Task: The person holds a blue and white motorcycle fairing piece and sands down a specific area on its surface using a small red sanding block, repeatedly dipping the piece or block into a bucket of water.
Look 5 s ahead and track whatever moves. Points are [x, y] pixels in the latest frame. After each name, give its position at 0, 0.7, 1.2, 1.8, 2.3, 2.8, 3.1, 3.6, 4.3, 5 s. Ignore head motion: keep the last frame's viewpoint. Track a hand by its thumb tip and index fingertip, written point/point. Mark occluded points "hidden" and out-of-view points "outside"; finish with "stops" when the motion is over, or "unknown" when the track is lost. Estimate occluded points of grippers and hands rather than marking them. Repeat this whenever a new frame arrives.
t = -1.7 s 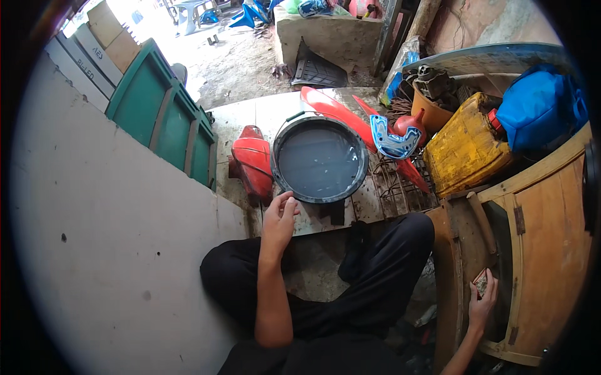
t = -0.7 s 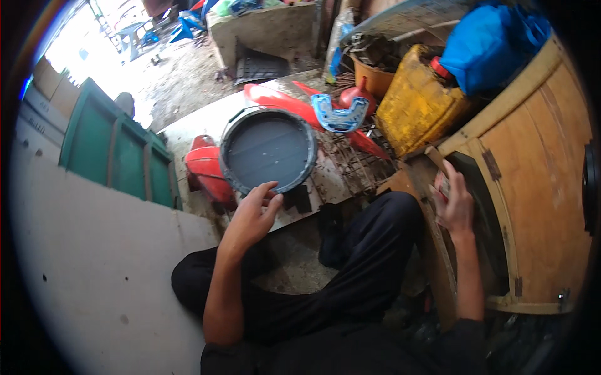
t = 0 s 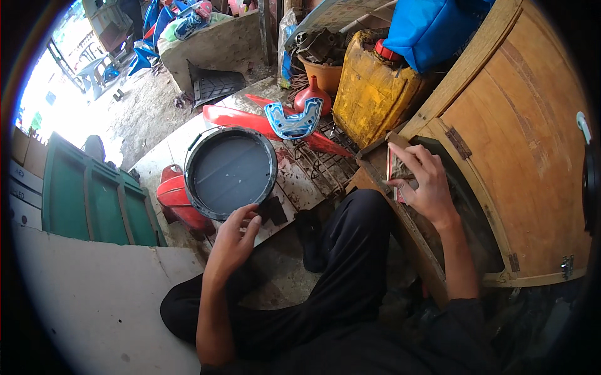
crumpled red putty tube: [396, 167] [261, 208] [232, 208] [233, 221] [235, 221] [245, 222] [245, 223] [242, 222] [235, 214] [220, 216]
small white tube cap: hidden [265, 183] [255, 189] [241, 198] [245, 199] hidden hidden hidden [383, 163] [383, 163]
blue and white U-shaped fairing piece: [294, 127] [294, 127] [294, 127] [294, 127] [294, 127] [294, 127] [294, 127] [294, 127] [300, 126] [276, 109]
left hand: [259, 219]/[257, 206] [267, 219]/[267, 223] [236, 218]/[224, 210] [244, 231]/[242, 228] [246, 229]/[241, 221] [252, 231]/[247, 223] [250, 232]/[244, 227] [249, 232]/[243, 222] [239, 224]/[235, 217] [228, 217]/[217, 205]
right hand: [393, 182]/[394, 145] [290, 251]/[266, 241] [234, 189]/[242, 190] [244, 197]/[243, 196] [245, 204]/[244, 198] [275, 181]/[271, 171] [386, 154]/[385, 147] [389, 157]/[388, 147] [299, 131]/[296, 140] [296, 114]/[292, 112]

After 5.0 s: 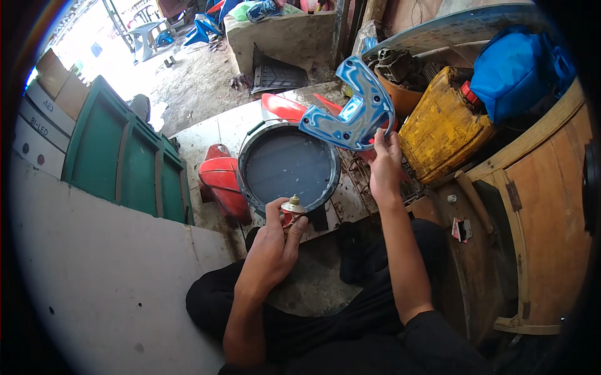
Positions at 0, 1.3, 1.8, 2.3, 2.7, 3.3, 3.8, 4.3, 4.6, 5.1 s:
crumpled red putty tube: [290, 215] [297, 220] [318, 241] [272, 215] [281, 220] [282, 225] stops
blue and white U-shaped fairing piece: [362, 120] [340, 178] [321, 192] [334, 192] [338, 191] [337, 196] [334, 200] [336, 201] [335, 203] [338, 197]
left hand: [301, 219]/[288, 203] [312, 226]/[298, 211] [329, 247]/[319, 221] [286, 219]/[277, 206] [292, 225]/[286, 224] [292, 232]/[277, 230] [298, 228]/[281, 226] stops
right hand: [380, 130]/[374, 127] [339, 183]/[351, 159] [351, 170]/[328, 170] [356, 167]/[336, 170] [362, 166]/[340, 168] [365, 174]/[345, 172] [361, 177]/[343, 175] [363, 179]/[346, 177] [361, 184]/[344, 180] [365, 176]/[347, 172]

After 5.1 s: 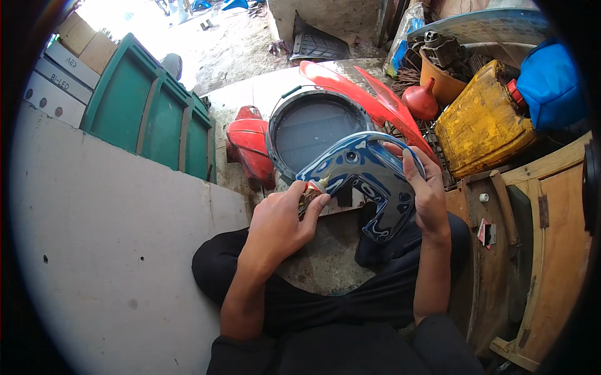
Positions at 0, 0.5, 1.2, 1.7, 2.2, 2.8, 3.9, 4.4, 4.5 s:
crumpled red putty tube: [313, 191] [320, 181] [299, 170] [299, 177] [306, 176] [308, 183] [336, 200] [331, 202] [331, 203]
blue and white U-shaped fairing piece: [375, 169] [395, 161] [361, 171] [330, 206] [331, 203] [359, 216] stops
small red and black card with white back: [487, 233] [487, 233] [487, 233] [487, 233] [487, 233] hidden [366, 189] [365, 196] [363, 196]
left hand: [325, 197]/[309, 197] [332, 190]/[319, 175] [311, 170]/[309, 171] [309, 179]/[309, 175] [316, 177]/[314, 173] [319, 185]/[319, 188] [348, 216]/[341, 189] [342, 218]/[334, 191] [343, 220]/[334, 193]
right hand: [405, 152]/[386, 146] [422, 144]/[401, 139] [384, 163]/[371, 162] [329, 196]/[334, 199] [327, 193]/[327, 186] [460, 222]/[475, 204] [371, 181]/[369, 178] [366, 192]/[361, 175] [366, 191]/[362, 174]

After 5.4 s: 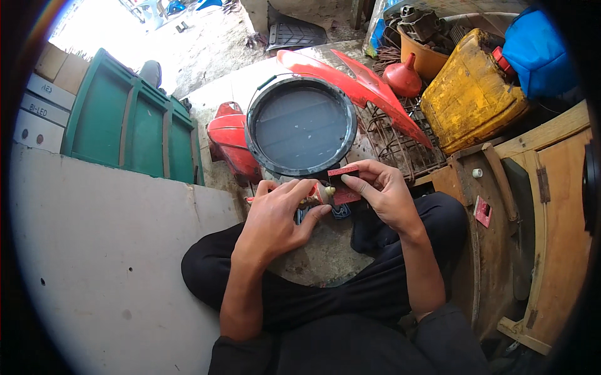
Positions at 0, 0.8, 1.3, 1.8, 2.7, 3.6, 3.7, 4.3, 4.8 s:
crumpled red putty tube: [314, 194] [316, 192] [280, 196] [284, 208] hidden hidden hidden [268, 220] [268, 220]
blue and white U-shaped fairing piece: [334, 208] [334, 208] [334, 208] [334, 208] [334, 208] [317, 200] [317, 199] [295, 198] [296, 141]
small red and black card with white back: [345, 185] [353, 184] [344, 173] [324, 168] [279, 199] [275, 191] [275, 192] [251, 165] [253, 163]
left hand: [325, 211]/[316, 189] [324, 208]/[317, 187] [287, 192]/[278, 194] [291, 211]/[283, 204] [288, 202]/[289, 197] [284, 194]/[284, 190] [284, 194]/[284, 189] [264, 168]/[266, 159] [263, 174]/[264, 166]
right hand: [348, 180]/[340, 170] [355, 176]/[347, 165] [351, 165]/[346, 156] [336, 168]/[332, 159] [298, 201]/[296, 195] [333, 213]/[348, 194] [333, 215]/[351, 199] [346, 210]/[341, 206] [355, 154]/[346, 149]

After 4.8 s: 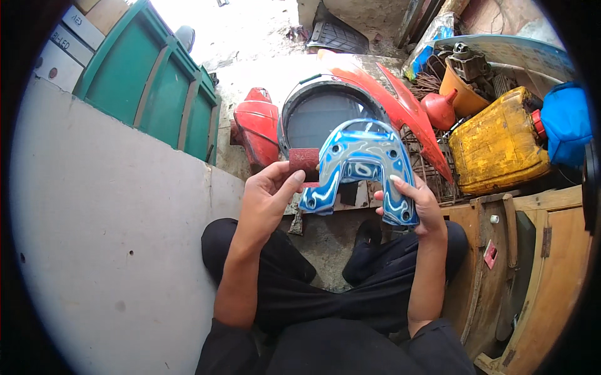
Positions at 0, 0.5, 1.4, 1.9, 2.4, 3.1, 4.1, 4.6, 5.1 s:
blue and white U-shaped fairing piece: [362, 155] [373, 151] [383, 146] [381, 145] [380, 146] [383, 142] [377, 146] [374, 147] [381, 140]
small red and black card with white back: [303, 163] [314, 166] [347, 195] [338, 156] [350, 188] [305, 163] [311, 164] [327, 172] [350, 194]
left hand: [302, 175]/[302, 166] [303, 181]/[306, 164] [323, 212]/[342, 193] [316, 171]/[334, 153] [319, 202]/[348, 185] [302, 176]/[300, 157] [302, 176]/[309, 158] [312, 185]/[324, 167] [327, 203]/[345, 187]
right hand: [396, 177]/[384, 169] [406, 179]/[395, 172] [416, 179]/[405, 170] [412, 178]/[402, 165] [412, 178]/[402, 165] [415, 178]/[405, 167] [409, 180]/[400, 169] [406, 180]/[397, 167] [408, 176]/[400, 164]

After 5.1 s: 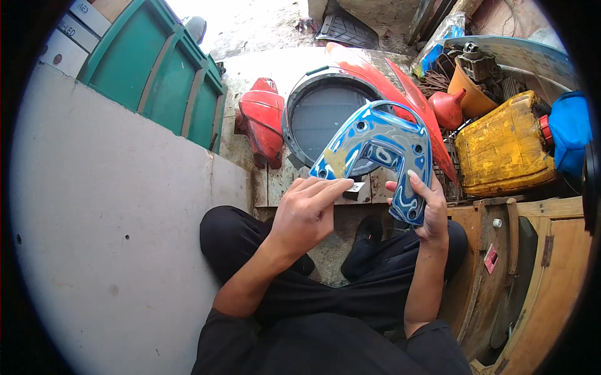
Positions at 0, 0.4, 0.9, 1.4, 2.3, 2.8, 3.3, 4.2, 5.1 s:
blue and white U-shaped fairing piece: [388, 135] [376, 143] [383, 131] [381, 137] [372, 150] [371, 151] [369, 151] [377, 146] [392, 139]
small red and black card with white back: [354, 187] [341, 154] [338, 168] [304, 156] [303, 156] [306, 156] [328, 161] [339, 161] [309, 153]
left hand: [330, 195]/[349, 180] [327, 174]/[336, 151] [333, 174]/[341, 158] [303, 160]/[304, 149] [301, 164]/[301, 152] [304, 165]/[306, 150] [322, 171]/[322, 153] [328, 182]/[340, 158] [289, 154]/[312, 154]
right hand: [414, 173]/[406, 160] [402, 179]/[395, 163] [402, 178]/[399, 159] [400, 183]/[395, 166] [393, 184]/[385, 174] [389, 186]/[381, 176] [385, 187]/[376, 176] [399, 178]/[388, 171] [411, 173]/[400, 165]

